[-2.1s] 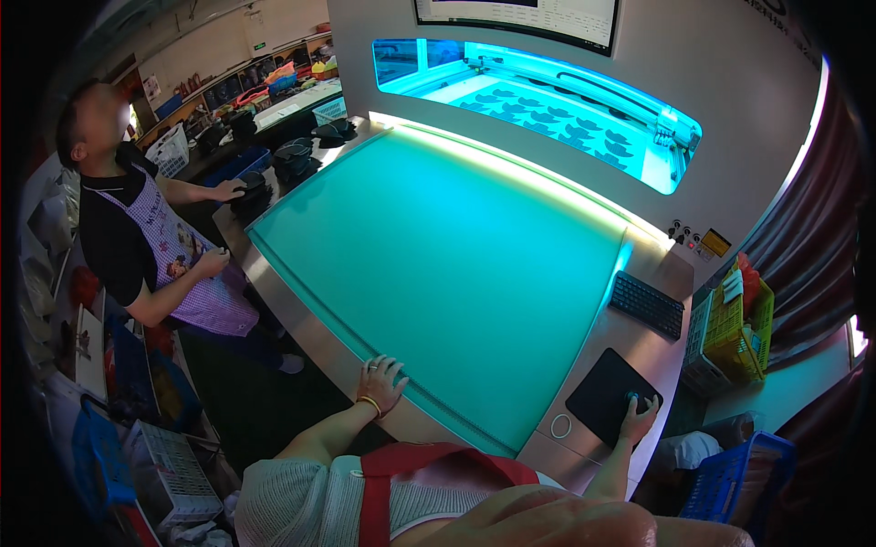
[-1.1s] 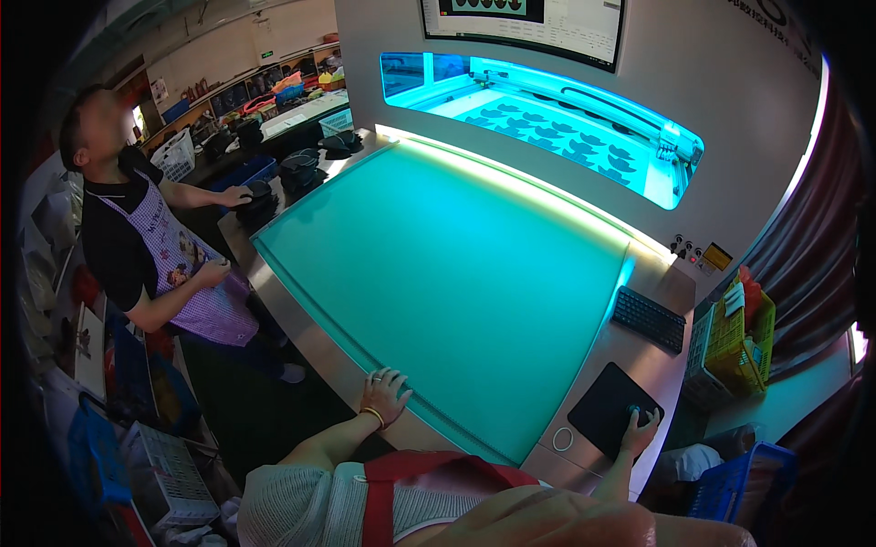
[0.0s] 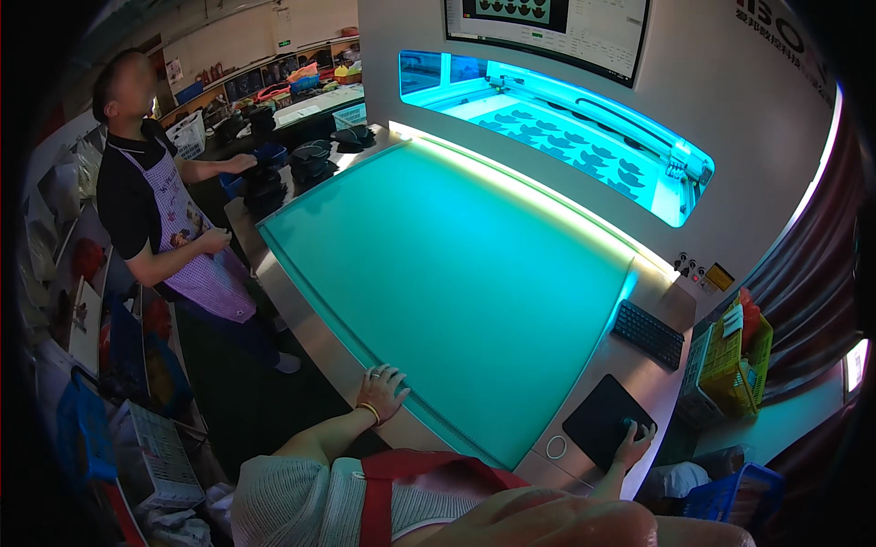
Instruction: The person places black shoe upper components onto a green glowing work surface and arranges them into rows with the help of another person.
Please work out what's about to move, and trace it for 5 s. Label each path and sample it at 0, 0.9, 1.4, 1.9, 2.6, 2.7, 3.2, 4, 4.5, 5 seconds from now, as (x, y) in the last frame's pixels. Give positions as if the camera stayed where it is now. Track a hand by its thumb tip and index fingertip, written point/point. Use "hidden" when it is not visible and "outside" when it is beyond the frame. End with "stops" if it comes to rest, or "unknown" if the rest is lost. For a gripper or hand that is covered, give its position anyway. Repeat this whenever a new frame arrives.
left hand: (407, 390)/(402, 374) (264, 298)/(287, 292) (108, 243)/(106, 233) (219, 234)/(237, 243) (312, 287)/(316, 288) (309, 284)/(313, 283) (313, 285)/(313, 266) (313, 290)/(311, 272) (315, 296)/(313, 278) (315, 296)/(313, 279)
right hand: (636, 425)/(655, 424) (410, 433)/(411, 429) (359, 369)/(363, 367) (367, 373)/(372, 372) (355, 330)/(356, 328) (355, 326)/(355, 324) (364, 355)/(367, 354) (365, 354)/(371, 356) (371, 366)/(375, 363) (370, 366)/(373, 363)

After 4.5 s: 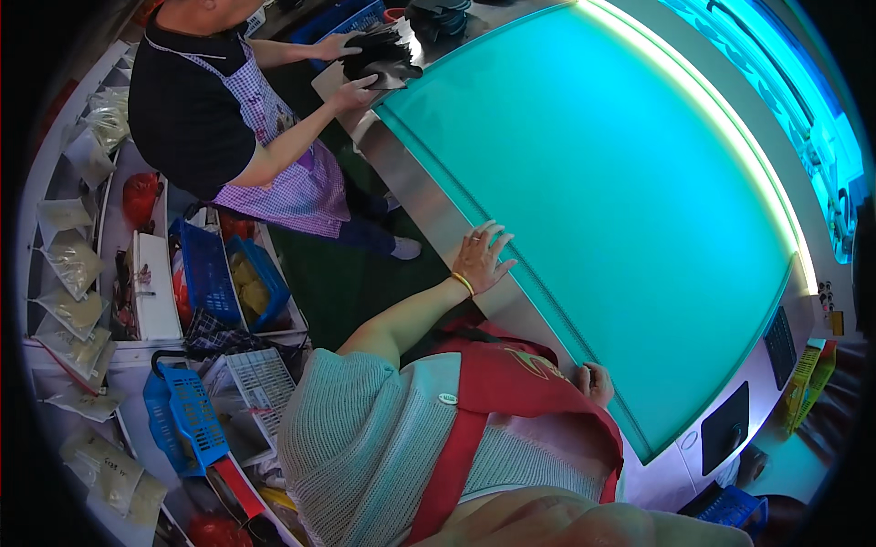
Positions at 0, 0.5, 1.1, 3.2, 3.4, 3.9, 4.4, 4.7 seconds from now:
stack of black shoe uppers: hidden hidden hidden (484, 83) (484, 83) (508, 105) (564, 106) (600, 112)
black shoe upper piece: hidden hidden hidden hidden hidden hidden (651, 189) (705, 224)
black shoe upper piece: hidden hidden hidden hidden hidden hidden (602, 140) (658, 164)
left hand: (512, 262)/(509, 234) (513, 263)/(509, 236) (510, 265)/(506, 238) (414, 85)/(428, 84) (445, 109)/(447, 107) (474, 97)/(469, 87) (595, 167)/(596, 130) (661, 194)/(669, 170)
right hand: (583, 367)/(587, 364) (583, 369)/(587, 366) (580, 370)/(584, 368) (526, 73)/(513, 86) (526, 65)/(539, 80) (520, 81)/(531, 73) (629, 196)/(642, 175) (691, 221)/(708, 211)

